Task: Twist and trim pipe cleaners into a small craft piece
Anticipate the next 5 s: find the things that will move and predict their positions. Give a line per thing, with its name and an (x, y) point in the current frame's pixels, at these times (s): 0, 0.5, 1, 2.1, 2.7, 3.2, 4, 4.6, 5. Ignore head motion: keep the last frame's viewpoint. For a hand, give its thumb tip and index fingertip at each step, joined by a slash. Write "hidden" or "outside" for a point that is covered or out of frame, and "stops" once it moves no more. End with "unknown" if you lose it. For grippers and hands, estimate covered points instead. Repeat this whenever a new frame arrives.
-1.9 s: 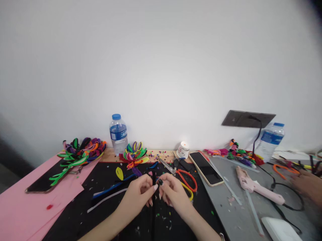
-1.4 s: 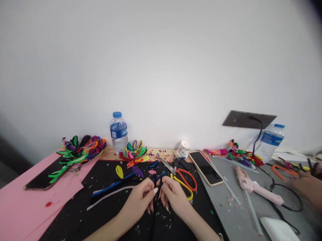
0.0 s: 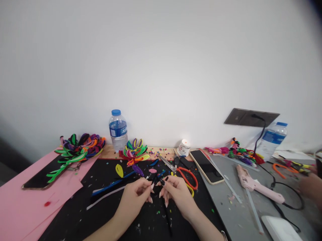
left hand: (154, 186)/(154, 190) (152, 195)/(151, 204) (156, 188)/(159, 187) (157, 187)/(155, 196) (157, 188)/(157, 197) (157, 188)/(155, 197) (158, 189)/(153, 198) (154, 188)/(156, 181) (151, 184)/(154, 185)
right hand: (161, 181)/(159, 187) (159, 183)/(161, 187) (161, 181)/(163, 185) (163, 186)/(161, 191) (160, 185)/(162, 191) (162, 180)/(164, 188) (159, 189)/(163, 199) (165, 178)/(170, 191) (164, 180)/(168, 193)

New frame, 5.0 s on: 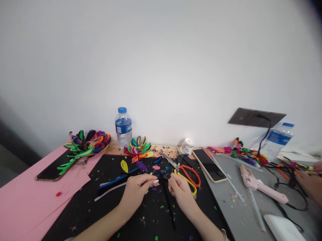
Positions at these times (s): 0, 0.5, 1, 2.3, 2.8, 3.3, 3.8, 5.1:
black pipe cleaner craft piece: (164, 181) (162, 182) (161, 179) (160, 189) (159, 189) (161, 189) (161, 195) (163, 183)
left hand: (156, 179)/(158, 181) (153, 172)/(154, 182) (152, 172)/(155, 176) (154, 177)/(162, 175) (154, 176)/(155, 190) unknown
right hand: (168, 176)/(172, 189) (164, 183)/(166, 196) (167, 186)/(168, 187) (162, 191)/(165, 191) (162, 191)/(161, 188) (163, 184)/(167, 188) (159, 190)/(162, 194) (168, 176)/(171, 176)

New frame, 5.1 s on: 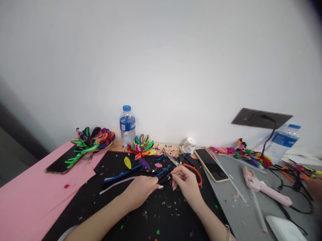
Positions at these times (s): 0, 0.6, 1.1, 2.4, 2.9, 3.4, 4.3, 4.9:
black pipe cleaner craft piece: (165, 180) (168, 178) (168, 176) (166, 183) (166, 182) (165, 180) (162, 198) (163, 193)
left hand: (160, 185)/(156, 189) (162, 181)/(154, 196) (162, 179)/(154, 193) (164, 182)/(158, 197) (164, 182)/(157, 195) (161, 180)/(157, 190) (164, 197)/(154, 206) (164, 191)/(157, 200)
right hand: (171, 173)/(173, 174) (176, 171)/(174, 175) (176, 170)/(178, 178) (168, 177)/(171, 182) (170, 176)/(173, 181) (170, 178)/(168, 177) (161, 200)/(162, 200) (163, 193)/(163, 197)

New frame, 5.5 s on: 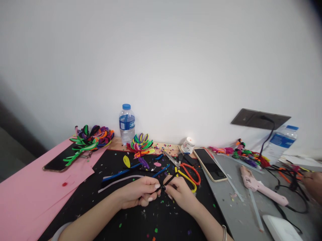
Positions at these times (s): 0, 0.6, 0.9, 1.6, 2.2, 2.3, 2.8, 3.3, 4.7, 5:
black pipe cleaner craft piece: (163, 187) (164, 187) (164, 191) (162, 186) (163, 186) (164, 186) (164, 187) (164, 188) (165, 193) (165, 192)
left hand: (161, 186)/(158, 194) (161, 186)/(157, 193) (161, 189)/(156, 195) (162, 185)/(158, 193) (163, 186)/(159, 193) (163, 186)/(160, 193) (164, 190)/(160, 195) (164, 190)/(161, 196) (162, 196)/(159, 202) (163, 194)/(160, 201)
right hand: (164, 186)/(164, 193) (163, 188)/(161, 188) (162, 192)/(160, 193) (163, 188)/(163, 193) (164, 186)/(163, 193) (164, 187)/(164, 194) (163, 188)/(167, 197) (165, 186)/(168, 194) (162, 194)/(163, 196) (163, 193)/(162, 194)

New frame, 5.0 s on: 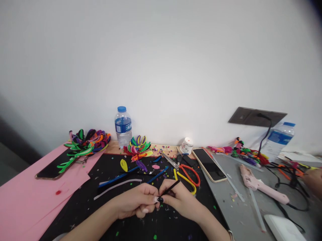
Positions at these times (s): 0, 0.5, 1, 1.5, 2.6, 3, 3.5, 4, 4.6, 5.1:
black pipe cleaner craft piece: (163, 196) (165, 190) (164, 189) (164, 188) (156, 190) (155, 187) (156, 188) (158, 187) (161, 189) (162, 191)
left hand: (161, 199)/(158, 206) (160, 191)/(157, 198) (162, 191)/(158, 198) (158, 191)/(156, 202) (160, 184)/(155, 190) (158, 180)/(154, 188) (156, 177)/(151, 186) (161, 183)/(156, 190) (166, 195)/(158, 196) (166, 193)/(160, 197)
right hand: (161, 198)/(160, 199) (162, 193)/(160, 194) (163, 189)/(165, 196) (163, 184)/(166, 195) (159, 193)/(161, 185) (161, 192)/(159, 190) (161, 192)/(162, 196) (160, 195)/(160, 188) (160, 187)/(162, 197) (161, 186)/(160, 200)

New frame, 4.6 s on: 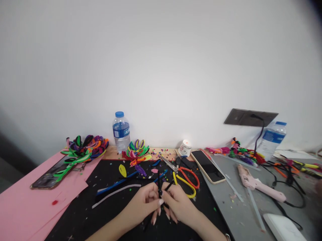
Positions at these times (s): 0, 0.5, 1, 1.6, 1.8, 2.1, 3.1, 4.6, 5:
black pipe cleaner craft piece: (160, 193) (161, 194) (160, 191) (157, 188) (159, 186) (157, 197) (158, 194) (159, 186) (159, 184)
left hand: (165, 199)/(158, 200) (165, 197)/(160, 201) (162, 188)/(160, 192) (157, 186)/(158, 182) (154, 185)/(159, 183) (159, 189)/(156, 194) (162, 193)/(155, 199) (157, 185)/(153, 194) (156, 183)/(151, 192)
right hand: (160, 191)/(161, 201) (160, 190)/(159, 204) (161, 185)/(162, 205) (162, 187)/(166, 195) (163, 186)/(167, 195) (161, 192)/(165, 199) (166, 184)/(171, 193) (171, 178)/(176, 187) (172, 176)/(174, 183)

